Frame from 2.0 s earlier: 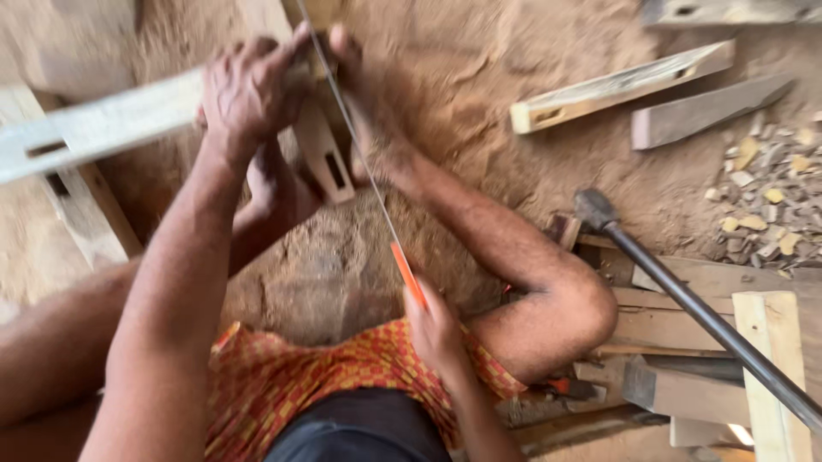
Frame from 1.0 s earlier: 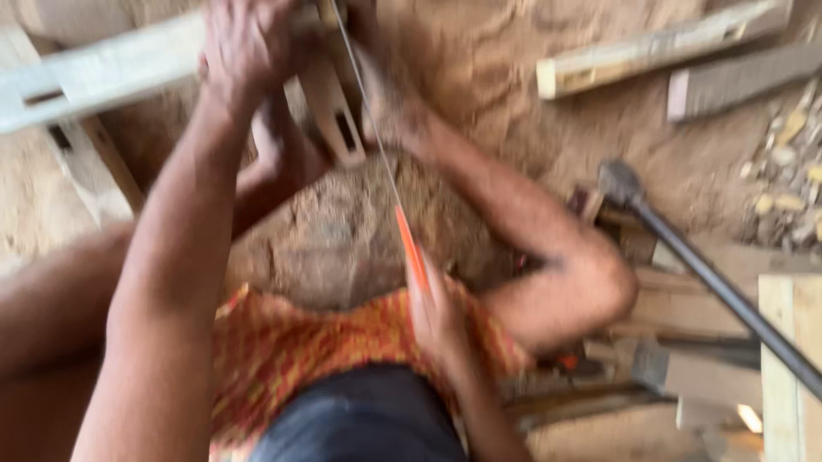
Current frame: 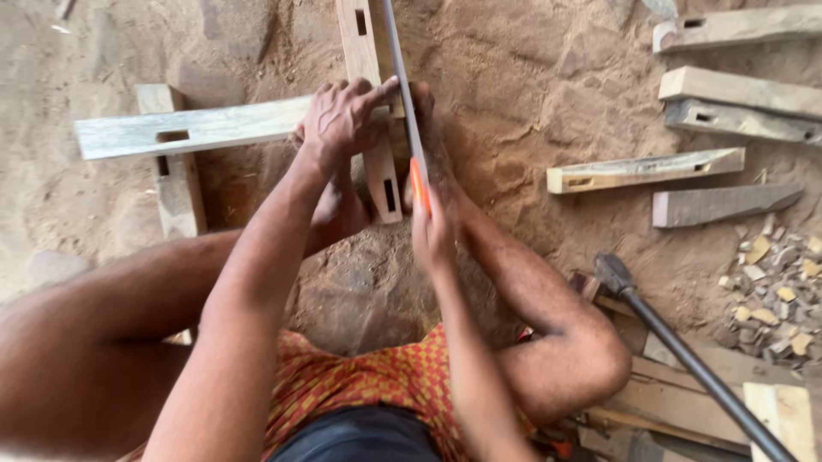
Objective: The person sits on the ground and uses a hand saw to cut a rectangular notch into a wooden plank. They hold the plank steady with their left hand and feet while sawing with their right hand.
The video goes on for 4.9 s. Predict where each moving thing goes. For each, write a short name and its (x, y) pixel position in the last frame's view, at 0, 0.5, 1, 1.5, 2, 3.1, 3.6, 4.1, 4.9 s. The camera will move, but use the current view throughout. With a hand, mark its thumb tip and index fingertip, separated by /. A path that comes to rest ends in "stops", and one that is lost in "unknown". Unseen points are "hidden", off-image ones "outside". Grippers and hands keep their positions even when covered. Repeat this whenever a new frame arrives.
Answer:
hand saw with orange handle: (405, 92) (420, 180) (439, 252) (421, 189) (401, 89) (403, 102) (412, 174) (427, 255) (408, 122)
right hand: (423, 204)/(419, 188) (445, 300)/(446, 273) (461, 385)/(461, 357) (444, 317)/(438, 304) (413, 179)/(410, 165) (414, 187)/(414, 164) (432, 295)/(433, 269) (453, 391)/(449, 368) (432, 236)/(422, 216)

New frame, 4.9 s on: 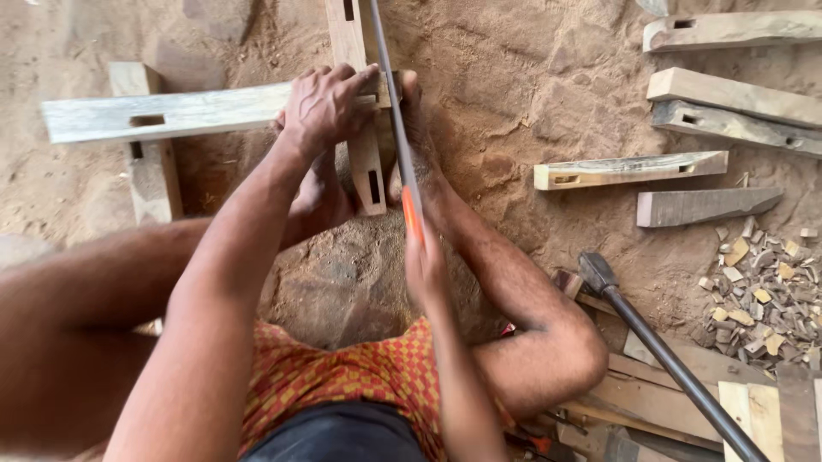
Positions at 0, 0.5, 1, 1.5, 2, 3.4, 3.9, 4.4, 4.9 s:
hand saw with orange handle: (394, 113) (413, 219) (420, 233) (408, 186) (395, 92) (420, 205) (386, 90) (384, 73) (393, 110)
left hand: (368, 111)/(373, 65) (370, 111)/(373, 69) (371, 117)/(378, 73) (366, 113)/(380, 73) (370, 114)/(385, 66) (382, 110)/(385, 66) (357, 107)/(378, 64) (352, 116)/(380, 62) (371, 116)/(379, 68)
right hand: (416, 231)/(407, 210) (432, 346)/(429, 329) (442, 369)/(440, 346) (430, 318)/(429, 288) (403, 180)/(403, 164) (437, 344)/(441, 322) (400, 211)/(391, 203) (393, 167)/(395, 179) (409, 234)/(406, 212)

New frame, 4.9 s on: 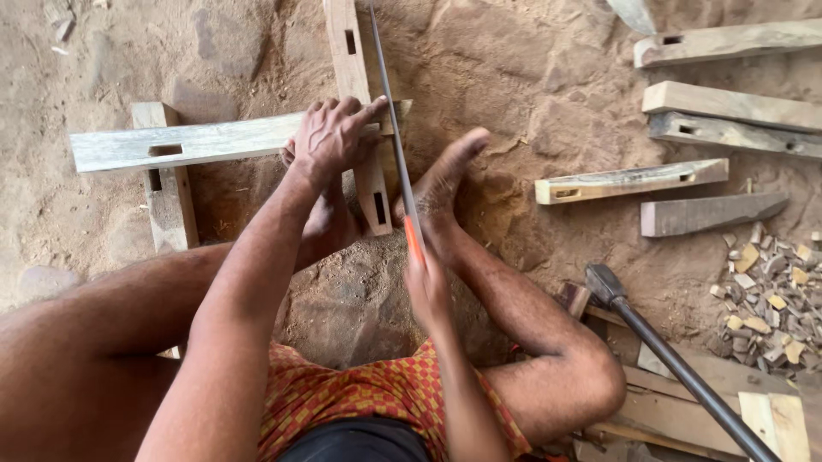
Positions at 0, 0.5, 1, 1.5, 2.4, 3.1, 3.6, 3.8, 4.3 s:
hand saw with orange handle: (396, 135) (411, 241) (407, 245) (404, 216) (396, 176) (388, 107) (394, 152) (404, 135) (646, 255)
left hand: (375, 142)/(381, 97) (369, 140)/(380, 104) (361, 146)/(372, 108) (339, 129)/(349, 102) (366, 140)/(375, 95) (379, 136)/(380, 93) (364, 135)/(379, 99) (366, 140)/(376, 102) (435, 168)/(431, 144)
right hand: (416, 253)/(411, 232) (436, 355)/(431, 328) (437, 394)/(434, 364) (421, 308)/(416, 288) (415, 280)/(412, 273) (404, 213)/(401, 199) (412, 266)/(405, 269) (421, 273)/(415, 284) (533, 369)/(520, 365)

